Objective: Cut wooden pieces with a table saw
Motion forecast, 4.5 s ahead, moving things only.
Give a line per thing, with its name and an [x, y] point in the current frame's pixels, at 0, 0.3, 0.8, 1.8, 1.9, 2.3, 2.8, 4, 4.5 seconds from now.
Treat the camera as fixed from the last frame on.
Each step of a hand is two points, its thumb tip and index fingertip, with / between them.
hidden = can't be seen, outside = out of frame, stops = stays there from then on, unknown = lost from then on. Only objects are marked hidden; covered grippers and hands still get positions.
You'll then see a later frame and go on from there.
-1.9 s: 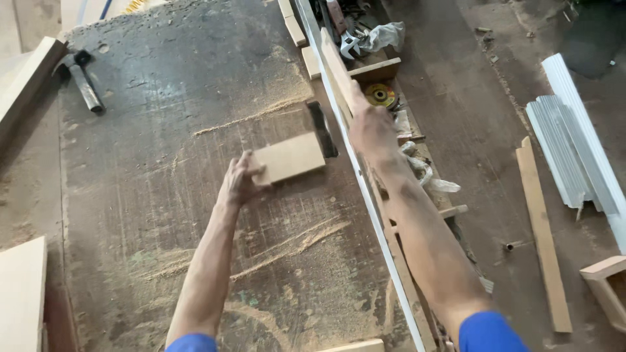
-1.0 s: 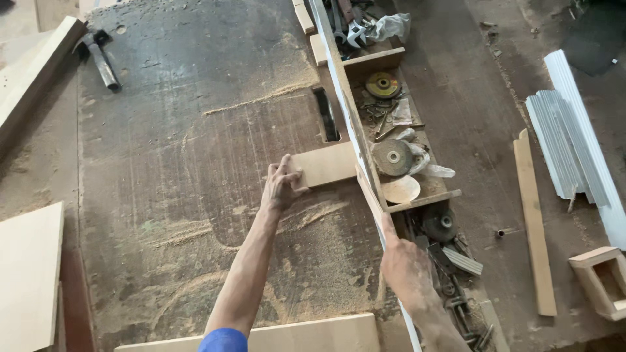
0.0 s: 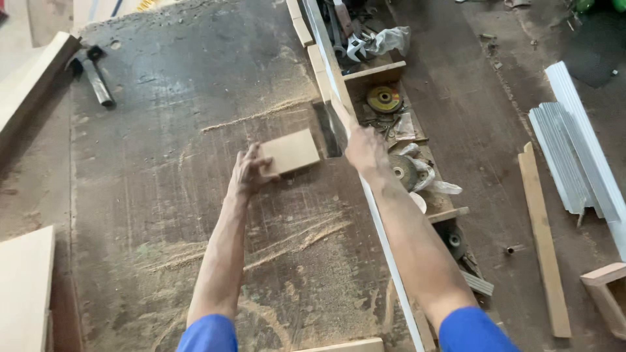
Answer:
short wooden block: [288, 154] [295, 201] [326, 192] [316, 151] [315, 145] [295, 130] [308, 211] [325, 166] [318, 136]
notched wooden push stick: [344, 117] [346, 92] [383, 237] [362, 186] [358, 179] [347, 136] [366, 122] [366, 205] [354, 168]
small wooden offcut: [315, 59] [306, 42] [306, 42] [306, 42] [306, 42] [306, 42] hidden hidden hidden
small wooden offcut: [324, 86] [304, 38] stops
small wooden offcut: hidden hidden hidden hidden hidden [326, 98] [314, 63] stops
left hand: [275, 179]/[270, 160] [280, 230]/[279, 210] [313, 215]/[307, 205] [305, 176]/[297, 160] [302, 170]/[294, 155] [285, 155]/[280, 140] [298, 239]/[292, 224] [314, 192]/[310, 175] [306, 159]/[304, 145]
right hand: [351, 148]/[345, 131] [359, 137]/[356, 108] [405, 283]/[402, 248] [378, 233]/[370, 198] [374, 223]/[367, 192] [361, 166]/[354, 139] [379, 195]/[375, 169] [386, 259]/[379, 226] [373, 212]/[366, 184]

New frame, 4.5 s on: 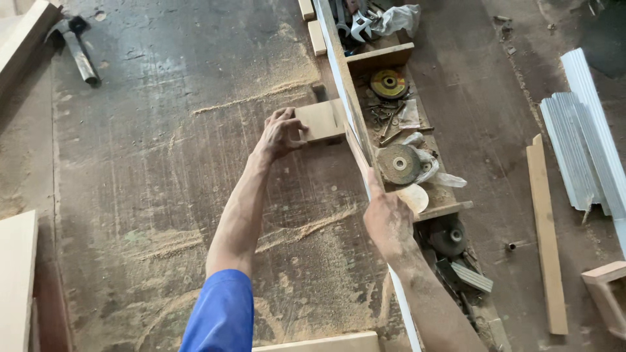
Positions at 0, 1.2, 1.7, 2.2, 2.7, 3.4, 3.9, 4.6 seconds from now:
short wooden block: [320, 120] [347, 196] [347, 195] [341, 171] [333, 145] [327, 121] [282, 136] [353, 198]
notched wooden push stick: [359, 156] [395, 253] [392, 251] [380, 221] [370, 189] [360, 158] [348, 111] [400, 189]
small wooden offcut: hidden hidden hidden hidden hidden hidden [328, 74] [320, 40]
left hand: [307, 145]/[305, 130] [339, 221]/[341, 204] [337, 222]/[328, 193] [330, 198]/[319, 156] [321, 171]/[313, 143] [314, 145]/[306, 119] [281, 160]/[266, 134] [346, 227]/[338, 194]
right hand: [377, 205]/[370, 175] [419, 313]/[419, 272] [414, 305]/[411, 267] [411, 275]/[402, 234] [388, 240]/[381, 206] [375, 207]/[370, 175] [357, 147]/[352, 121] [422, 257]/[423, 222]

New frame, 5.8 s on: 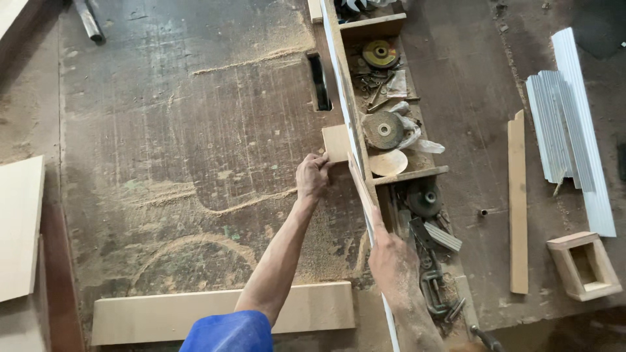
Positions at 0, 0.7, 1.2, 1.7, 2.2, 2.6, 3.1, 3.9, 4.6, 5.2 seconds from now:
short wooden block: [336, 144] [330, 113] [327, 106] [325, 99] [322, 89] [320, 80] [315, 76] [303, 176] [344, 143] [340, 125]
notched wooden push stick: [364, 194] [353, 152] [349, 144] [347, 138] [344, 128] [341, 117] [339, 106] outside [391, 171] [360, 172]
small wooden offcut: hidden hidden hidden hidden hidden hidden [328, 73] [315, 6] stops
left hand: [332, 163]/[330, 155] [324, 127]/[323, 135] [315, 136]/[306, 115] [319, 124]/[312, 104] [317, 113]/[307, 97] [317, 105]/[307, 87] [315, 97]/[302, 79] [299, 200]/[291, 178] [348, 165]/[341, 158] [341, 140]/[338, 137]
right hand: [380, 241]/[379, 209] [366, 202]/[364, 171] [361, 194]/[360, 166] [360, 186]/[358, 156] [356, 172]/[355, 144] [351, 162]/[352, 132] [352, 148]/[350, 121] [349, 64]/[350, 30] [409, 221]/[408, 191] [377, 213]/[371, 183]

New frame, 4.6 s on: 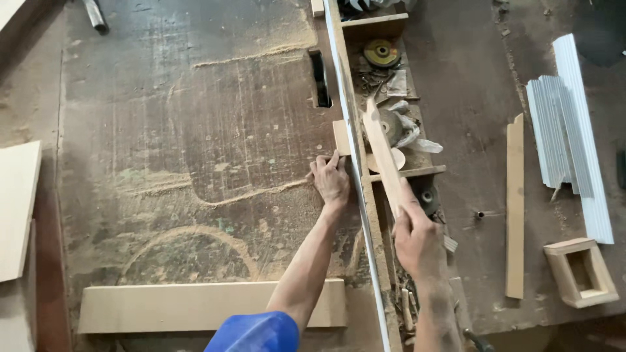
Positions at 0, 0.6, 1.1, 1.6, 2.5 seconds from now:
short wooden block: [341, 137] [337, 117] [336, 106] [334, 103] [336, 94]
notched wooden push stick: [384, 161] [355, 163] [353, 150] [349, 144] [350, 130]
left hand: [344, 160]/[337, 153] [338, 135]/[336, 132] [337, 128]/[335, 124] [336, 124]/[335, 121] [289, 250]/[292, 239]
right hand: [401, 212]/[401, 182] [370, 205]/[365, 175] [367, 195]/[363, 164] [365, 193]/[361, 161] [365, 175]/[362, 147]

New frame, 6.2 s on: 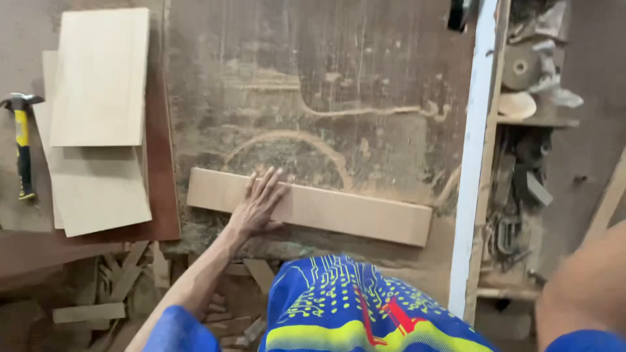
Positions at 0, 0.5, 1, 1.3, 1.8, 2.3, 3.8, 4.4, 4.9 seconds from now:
notched wooden push stick: hidden outside outside [619, 264] [615, 230] [579, 166] [500, 107] [494, 96] [496, 77]
long wooden board: [308, 206] [278, 211] [216, 160] [228, 157] [311, 79] [351, 80] [352, 52] [354, 50] [351, 35]
left hand: [281, 227]/[286, 186] [263, 230]/[269, 191] [213, 156]/[225, 147] [218, 176]/[202, 146] [295, 112]/[296, 54] [387, 105]/[379, 59] [402, 82]/[408, 54] [404, 77]/[409, 51] [404, 63]/[411, 35]

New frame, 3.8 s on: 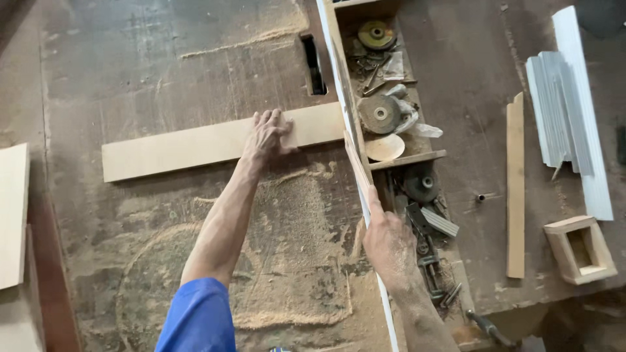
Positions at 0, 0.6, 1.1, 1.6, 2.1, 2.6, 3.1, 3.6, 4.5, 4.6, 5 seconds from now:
notched wooden push stick: [359, 176] [356, 164] [350, 147] [347, 135] [344, 123] [339, 104] [334, 78] outside [378, 127] [373, 139] [355, 152]
long wooden board: [225, 143] [225, 141] [223, 128] [222, 118] [220, 109] [216, 92] [208, 79] [173, 152] [229, 130] stops
small wooden offcut: hidden hidden hidden hidden hidden hidden [318, 39] outside stops
left hand: [292, 155]/[292, 129] [293, 151]/[293, 126] [292, 137]/[292, 111] [292, 128]/[289, 104] [288, 118]/[289, 93] [286, 102]/[285, 80] [282, 87]/[280, 61] [251, 170]/[251, 134] [284, 141]/[278, 112] stops
right hand: [371, 230]/[371, 194] [368, 221]/[368, 182] [365, 203]/[364, 167] [361, 190]/[360, 157] [357, 177]/[356, 146] [352, 151]/[351, 124] [347, 121]/[346, 95] [327, 30]/[326, 7] [398, 180]/[401, 150] [393, 192]/[397, 157] [380, 203]/[372, 171]

